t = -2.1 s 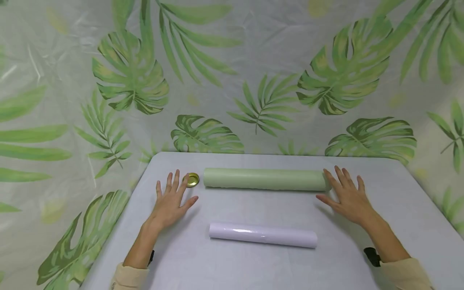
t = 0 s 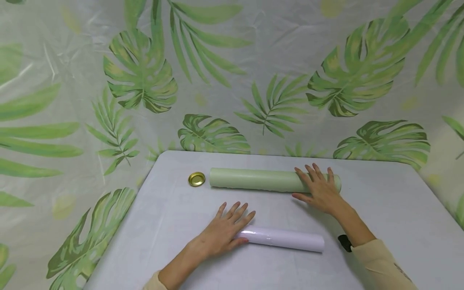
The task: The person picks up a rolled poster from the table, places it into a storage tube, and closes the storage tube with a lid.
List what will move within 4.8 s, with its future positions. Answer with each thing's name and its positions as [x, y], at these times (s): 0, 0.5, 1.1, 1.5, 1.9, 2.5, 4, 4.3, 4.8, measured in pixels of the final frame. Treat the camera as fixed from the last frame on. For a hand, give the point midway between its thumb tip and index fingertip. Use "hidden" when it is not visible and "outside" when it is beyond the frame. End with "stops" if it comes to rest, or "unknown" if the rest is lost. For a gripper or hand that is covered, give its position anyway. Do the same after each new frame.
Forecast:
light green storage tube: [275, 180] [275, 180] [275, 178] [274, 178] [274, 177] [274, 176] [314, 179] [326, 181] [328, 184]
rolled white poster: [270, 237] [270, 237] [270, 237] [270, 237] [270, 237] [269, 236] [221, 207] [208, 197] [202, 187]
left hand: [255, 224] [255, 229] [255, 230] [255, 230] [255, 230] [254, 229] [210, 207] [196, 198] [190, 189]
right hand: [297, 181] [295, 180] [295, 178] [296, 179] [294, 178] [294, 178] [333, 182] [343, 184] [346, 187]

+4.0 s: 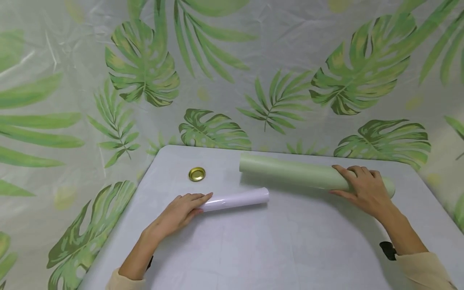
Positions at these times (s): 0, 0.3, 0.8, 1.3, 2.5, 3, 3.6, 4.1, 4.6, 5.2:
light green storage tube: [315, 176] [327, 178] [329, 182] [322, 182] [300, 186] [295, 189] [296, 189] [306, 186] [301, 189] [296, 189]
rolled white poster: [222, 202] [208, 192] [203, 182] [203, 183] [214, 184] [214, 185] [213, 186] [212, 176] [210, 180] [211, 182]
left hand: [211, 202] [197, 194] [191, 184] [194, 183] [212, 183] [218, 183] [214, 180] [188, 169] [196, 171] [207, 178]
right hand: [333, 180] [344, 182] [347, 185] [340, 185] [322, 188] [316, 189] [317, 190] [326, 189] [322, 190] [317, 191]

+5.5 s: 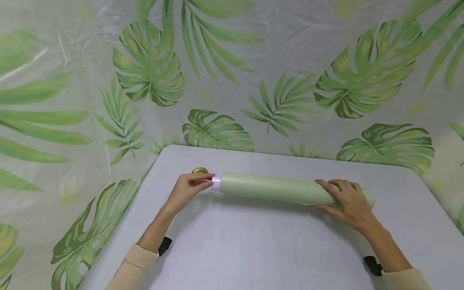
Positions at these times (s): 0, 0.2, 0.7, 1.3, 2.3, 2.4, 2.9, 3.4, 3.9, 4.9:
round gold lid: [200, 172] [200, 172] [200, 172] [200, 172] [199, 174] [200, 174] [200, 174] [202, 173] [206, 171] [218, 180]
left hand: [216, 179] [219, 180] [221, 182] [215, 176] [205, 174] [205, 174] [205, 173] [208, 175] [210, 172] [223, 179]

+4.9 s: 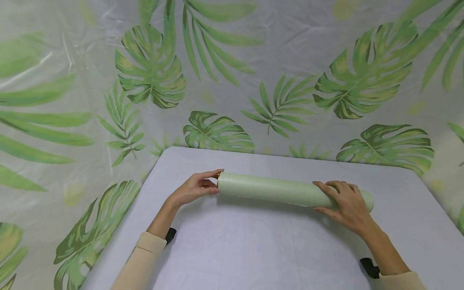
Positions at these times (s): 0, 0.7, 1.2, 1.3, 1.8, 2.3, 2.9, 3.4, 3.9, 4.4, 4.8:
round gold lid: [218, 180] [218, 180] [219, 183] [219, 183] [220, 185] [219, 184] [217, 186] [218, 190] stops
left hand: [224, 180] [224, 180] [225, 182] [225, 182] [225, 182] [226, 182] [224, 183] [225, 187] stops

